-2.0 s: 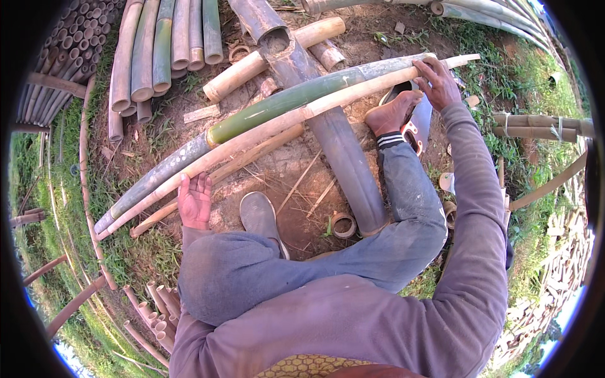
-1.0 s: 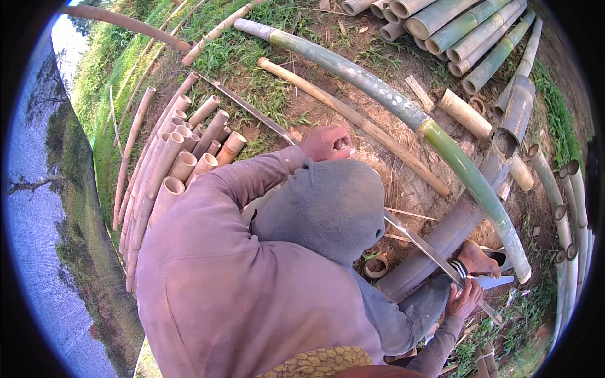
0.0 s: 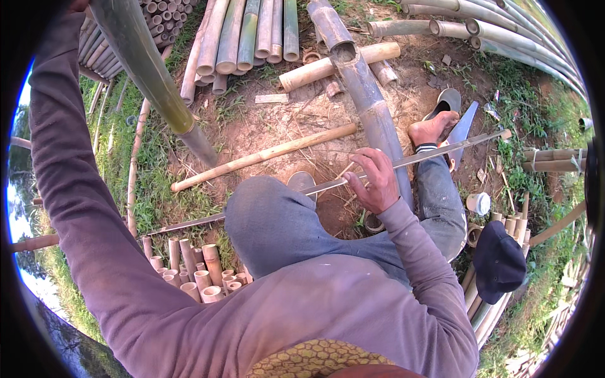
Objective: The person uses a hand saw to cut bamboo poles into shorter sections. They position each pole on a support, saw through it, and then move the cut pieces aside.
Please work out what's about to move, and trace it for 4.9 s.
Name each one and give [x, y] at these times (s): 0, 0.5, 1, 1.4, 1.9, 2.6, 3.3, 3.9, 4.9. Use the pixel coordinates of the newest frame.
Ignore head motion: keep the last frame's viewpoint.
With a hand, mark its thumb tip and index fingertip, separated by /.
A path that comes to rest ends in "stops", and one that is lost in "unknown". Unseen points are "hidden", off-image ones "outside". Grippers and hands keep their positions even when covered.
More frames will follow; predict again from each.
long green bamboo pole: [263, 58] [229, 20] [318, 98] [317, 107] [309, 124] [316, 110] [309, 123] stops
long thin bamboo strip: [336, 182] [349, 200] stops
short bamboo strip: [265, 154] [265, 154] [265, 154] [265, 154] [262, 158] [245, 164] [244, 143] [246, 134] [235, 144]
right hand: [350, 174]/[356, 156] [466, 83]/[471, 87] [426, 139]/[437, 130] [383, 187]/[389, 173] [337, 148]/[333, 128] [328, 157]/[317, 140] [315, 143]/[302, 115] [347, 129]/[333, 103] [346, 125]/[335, 99]

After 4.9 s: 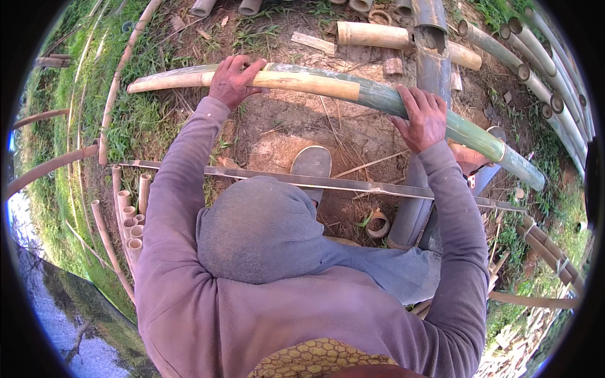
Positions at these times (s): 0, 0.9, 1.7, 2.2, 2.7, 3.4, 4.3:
long green bamboo pole: [336, 82] [398, 53] [393, 50] [374, 53] [381, 54] [376, 56] [372, 55]
short bamboo strip: [241, 78] [287, 50] [276, 48] [281, 52] [272, 54] [273, 52] [264, 54]
hand saw with orange handle: [486, 177] [486, 177] [478, 172] [493, 229] [493, 163] [428, 104] [425, 124]
left hand: [264, 89]/[265, 60] [311, 56]/[310, 33] [300, 63]/[307, 31] [315, 61]/[323, 36] stops
right hand: [395, 118]/[399, 85] [471, 157]/[488, 152] [451, 179]/[450, 178] [491, 239]/[490, 240] [467, 215]/[471, 216] [415, 150]/[418, 149] [413, 174]/[417, 168]

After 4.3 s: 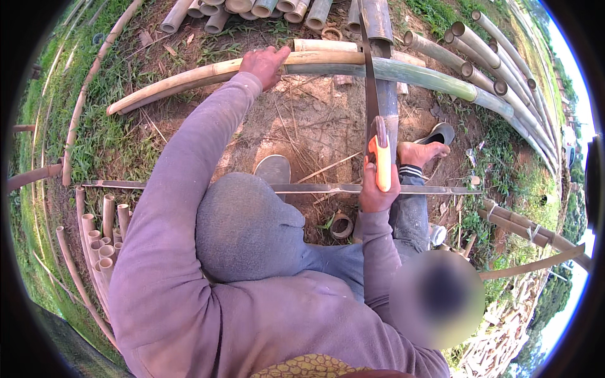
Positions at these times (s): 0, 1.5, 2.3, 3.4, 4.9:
short bamboo strip: [233, 65] [218, 119] stops
hand saw with orange handle: [376, 123] [378, 95] [376, 133] [377, 110] [379, 72]
left hand: [277, 75]/[286, 54] [311, 75]/[312, 60] [309, 76]/[311, 59] [309, 73]/[312, 61] [313, 81]/[319, 59]
right hand: [370, 169]/[373, 164] [386, 135]/[397, 119] [375, 176]/[391, 160] [379, 154]/[394, 140] [378, 110]/[392, 98]

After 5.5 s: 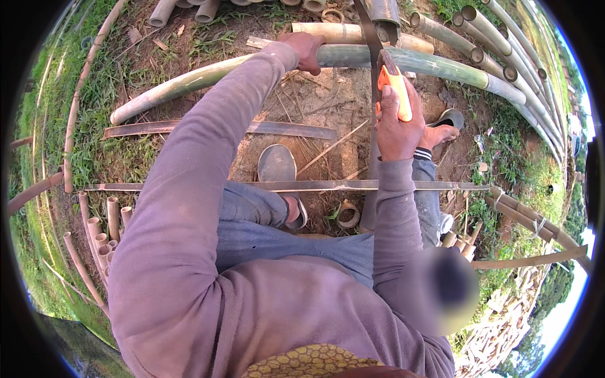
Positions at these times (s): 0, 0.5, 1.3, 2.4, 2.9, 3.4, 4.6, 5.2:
hand saw with orange handle: [383, 57] [390, 155] [385, 65] [388, 83] [389, 160] [385, 168] [391, 114] [394, 116]
left hand: [320, 71]/[325, 45] [337, 61]/[337, 45] [342, 68]/[344, 46] [343, 78]/[346, 57] [341, 73]/[342, 61] [345, 78]/[343, 61] [347, 77]/[343, 60] [344, 59]/[345, 47]
right hand: [387, 91]/[399, 80] [392, 208]/[408, 187] [384, 110]/[400, 96] [390, 125]/[407, 107] [391, 216]/[405, 194] [387, 217]/[404, 193] [394, 169]/[408, 151] [399, 164]/[412, 144]

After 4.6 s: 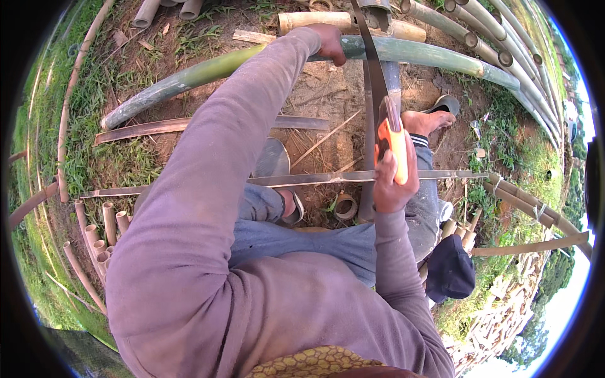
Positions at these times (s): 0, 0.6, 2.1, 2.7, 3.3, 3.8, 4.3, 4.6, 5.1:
long green bamboo pole: [317, 46] [314, 40] [314, 53] [308, 43] [238, 91] [520, 226] [494, 348] [441, 348] [428, 306]
hand saw with orange handle: [383, 99] [386, 100] [381, 73] [373, 100] [336, 154] stops
left hand: [335, 64]/[331, 47] [332, 46]/[332, 34] [337, 69]/[334, 44] [328, 61]/[324, 35] [347, 106]/[350, 70] [547, 245]/[562, 208] unknown
right hand: [390, 156]/[403, 137] [394, 150]/[407, 129] [383, 126]/[397, 110] [375, 147]/[392, 128] [367, 172]/[385, 153] [310, 173]/[369, 99] unknown

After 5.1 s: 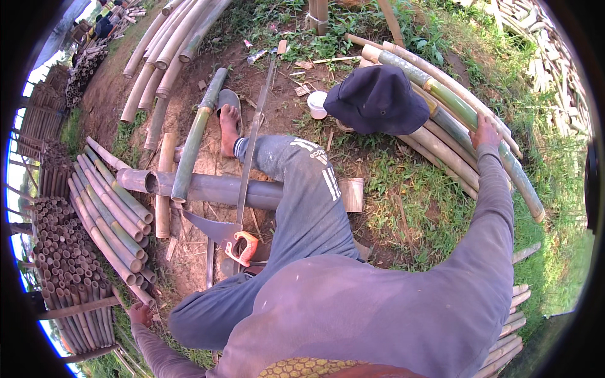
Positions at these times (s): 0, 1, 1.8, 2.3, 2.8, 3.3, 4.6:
short green bamboo section: [197, 132] [192, 137] [289, 104] [395, 155] [413, 164] [439, 215] [413, 184]
left hand: [145, 304]/[143, 302] [201, 188]/[185, 186] [203, 238]/[177, 197] [239, 197]/[226, 166] [194, 202]/[183, 182] [182, 209]/[175, 194] [162, 294]/[157, 289]
right hand: [475, 134]/[478, 115] [409, 161]/[417, 152] [272, 113]/[265, 109] [404, 146]/[390, 138] [446, 165]/[431, 154] [452, 210]/[443, 215] [338, 165]/[339, 159]

